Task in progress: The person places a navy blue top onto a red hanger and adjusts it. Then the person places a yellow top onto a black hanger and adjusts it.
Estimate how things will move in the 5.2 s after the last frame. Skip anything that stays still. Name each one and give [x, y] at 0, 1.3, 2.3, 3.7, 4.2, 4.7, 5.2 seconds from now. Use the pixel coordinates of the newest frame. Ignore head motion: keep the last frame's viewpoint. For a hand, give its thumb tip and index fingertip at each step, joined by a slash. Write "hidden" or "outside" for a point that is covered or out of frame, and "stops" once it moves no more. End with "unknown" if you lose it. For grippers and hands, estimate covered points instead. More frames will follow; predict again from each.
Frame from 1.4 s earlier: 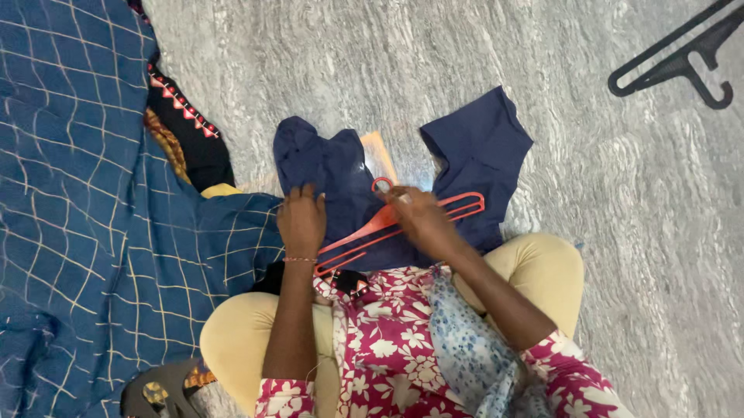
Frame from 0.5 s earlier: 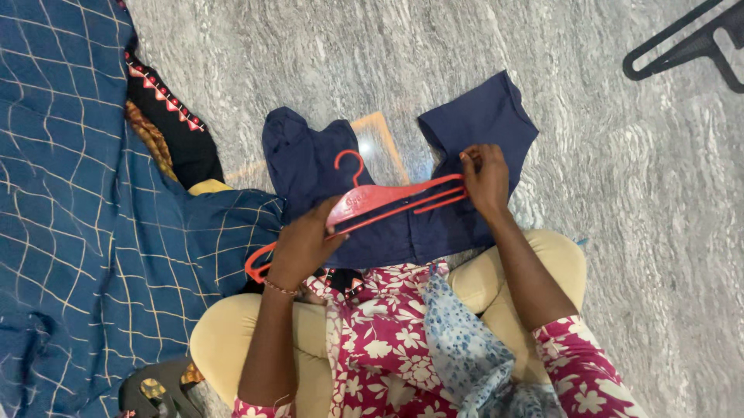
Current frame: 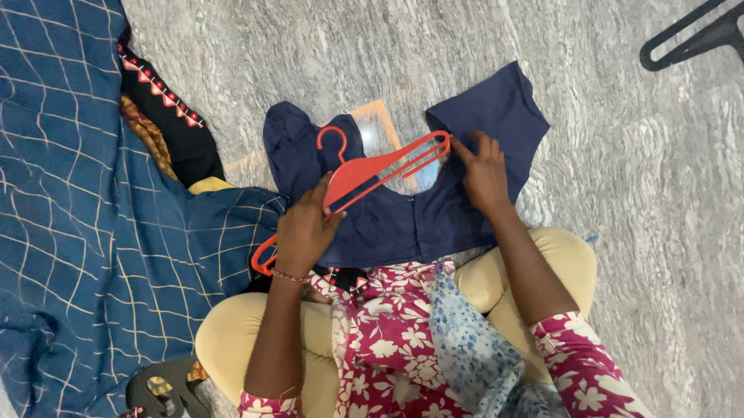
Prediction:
red hanger: [352, 178] [423, 182] [428, 160] [471, 154] [468, 153] [430, 155] [414, 158]
left hand: [342, 215]/[329, 171] [398, 206]/[400, 179] [359, 214]/[361, 196] [351, 159]/[343, 159] [342, 167]/[339, 168] [397, 198]/[393, 194] [367, 161]/[372, 134]
right hand: [475, 167]/[454, 139] [421, 184]/[427, 138] [464, 153]/[466, 134] [427, 167]/[426, 157] [417, 160]/[417, 149] [388, 160]/[379, 145] [410, 167]/[408, 147]

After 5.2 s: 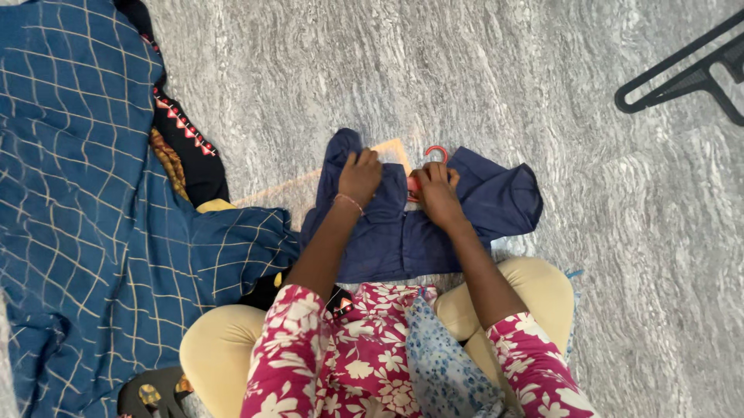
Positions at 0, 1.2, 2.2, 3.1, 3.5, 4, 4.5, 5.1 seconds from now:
navy blue top: [413, 229] [411, 221] [405, 81] [392, 111] stops
red hanger: [418, 183] [438, 174] [417, 26] [406, 214] [402, 213] [401, 211] [379, 225] [379, 225]
left hand: [375, 186]/[379, 161] [363, 181]/[373, 173] [302, 32]/[310, 24] [317, 212]/[303, 190] [337, 214]/[313, 185] [307, 219]/[307, 215] [299, 188]/[296, 179] [298, 181]/[294, 174]
right hand: [415, 191]/[413, 173] [469, 159]/[472, 153] [461, 35]/[454, 9] [435, 214]/[427, 196] [412, 244]/[386, 224] [413, 233]/[396, 218] [289, 353]/[284, 346] [291, 346]/[283, 341]

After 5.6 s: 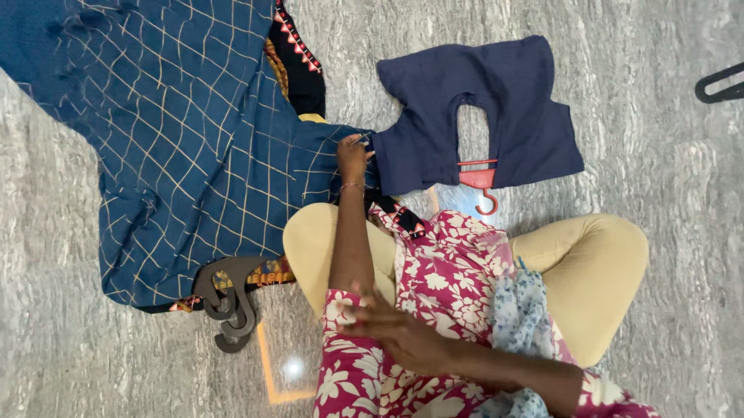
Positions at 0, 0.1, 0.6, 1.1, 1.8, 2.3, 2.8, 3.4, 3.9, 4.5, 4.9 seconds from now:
navy blue top: [477, 88] [476, 87] [480, 72] [495, 78] [492, 76] [490, 74] [487, 83] stops
red hanger: [478, 178] [478, 178] [478, 178] [490, 169] [492, 164] [497, 155] [490, 172] [491, 174] [484, 178] [481, 174] [478, 172]
left hand: [361, 139]/[359, 130] [359, 141]/[358, 133] [368, 162]/[359, 158] [436, 175]/[440, 163] [464, 184]/[466, 174] [480, 181]/[487, 170] [459, 195]/[457, 146] [481, 211]/[489, 182] [474, 222]/[477, 193] [484, 208]/[484, 178] [417, 96]/[413, 98]
right hand: [373, 333]/[339, 327] [376, 356]/[345, 341] [472, 202]/[463, 180] [487, 200]/[482, 177] [487, 191]/[482, 169] [478, 190]/[484, 162] [488, 206]/[490, 197] [506, 177]/[514, 173] [500, 175]/[505, 175] [517, 184]/[514, 182] [571, 119]/[576, 111]

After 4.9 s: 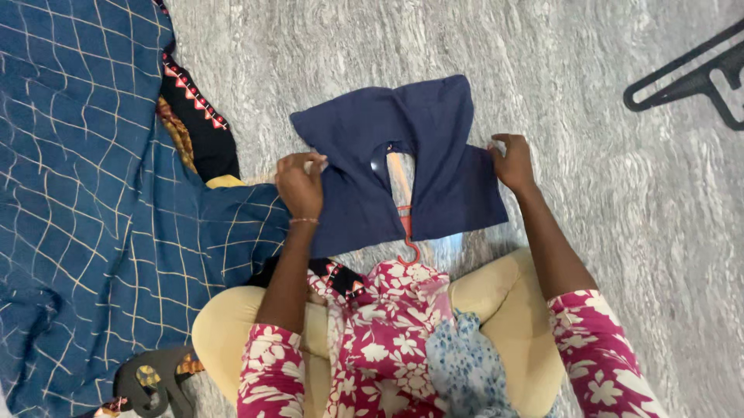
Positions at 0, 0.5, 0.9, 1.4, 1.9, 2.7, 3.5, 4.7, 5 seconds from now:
navy blue top: [398, 134] [397, 116] [402, 114] [406, 127] [403, 132] [387, 147] [402, 139] stops
red hanger: [406, 223] [406, 223] [406, 223] [411, 207] [413, 217] [400, 216] [408, 215] [409, 202] [409, 203]
left hand: [319, 158]/[317, 160] [283, 119]/[283, 119] [367, 218]/[366, 196] [407, 257]/[413, 241] [412, 257]/[414, 248] [269, 217]/[268, 206] [315, 210]/[320, 188] [320, 196]/[326, 182] [341, 196]/[331, 187]
right hand: [492, 146]/[496, 137] [494, 81]/[501, 81] [489, 167]/[503, 144] [434, 230]/[424, 209] [433, 230]/[429, 223] [495, 201]/[507, 181] [501, 199]/[505, 193] [513, 189]/[502, 181] [514, 188]/[506, 183]

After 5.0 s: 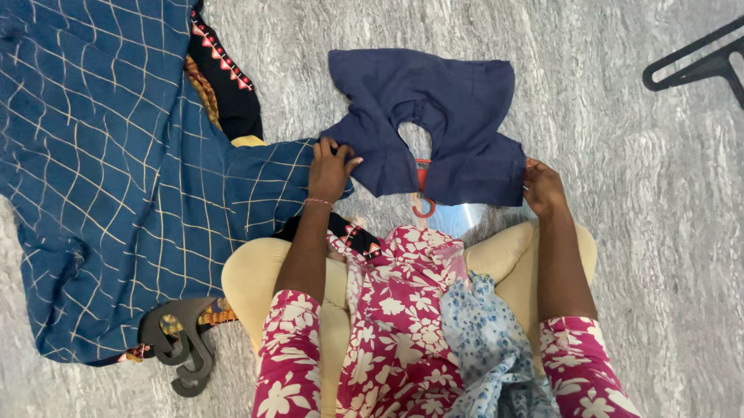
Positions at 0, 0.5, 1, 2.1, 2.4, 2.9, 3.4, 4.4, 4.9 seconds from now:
navy blue top: [421, 107] [419, 106] [417, 107] [422, 111] [428, 118] [433, 116] [425, 125] outside [98, 168]
red hanger: [422, 179] [423, 183] [422, 187] [411, 190] [420, 182] [428, 170] [424, 174] outside [162, 241]
left hand: [360, 161]/[351, 152] [324, 168]/[321, 154] [323, 167]/[325, 166] [320, 173]/[318, 170] [312, 160]/[318, 161] [314, 156]/[306, 141] [312, 158]/[299, 146] outside [88, 267]/[50, 279]
right hand: [528, 166]/[520, 161] [529, 161]/[526, 157] [530, 163]/[524, 158] [513, 161]/[509, 156] [539, 155]/[532, 143] [561, 153]/[555, 132] [547, 163]/[542, 135] [141, 17]/outside [278, 216]/[278, 206]

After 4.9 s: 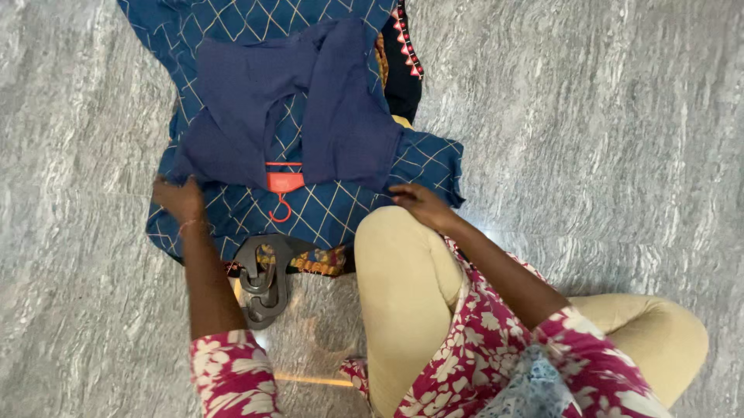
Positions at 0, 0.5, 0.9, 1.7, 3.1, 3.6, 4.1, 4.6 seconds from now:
navy blue top: [291, 91] [311, 80] stops
red hanger: [285, 181] [301, 184] stops
yellow top: [401, 121] [401, 121] [401, 121] [401, 121] [423, 135] [421, 128] [565, 175] outside
teal checked dress: [267, 29] [267, 29] [267, 29] [287, 26] [293, 0] stops
left hand: [192, 177]/[156, 174] [478, 217]/[479, 201] [452, 216]/[448, 210] [442, 169]/[442, 159] [424, 159]/[418, 158] [417, 153]/[410, 148] [603, 258]/[601, 242] [619, 260]/[628, 200]
right hand: [396, 201]/[392, 192] [475, 250]/[471, 237] [477, 254]/[468, 234] [499, 241]/[493, 230] [492, 253]/[486, 246] [496, 252]/[489, 246] [531, 246]/[522, 236] [706, 226]/[664, 199]

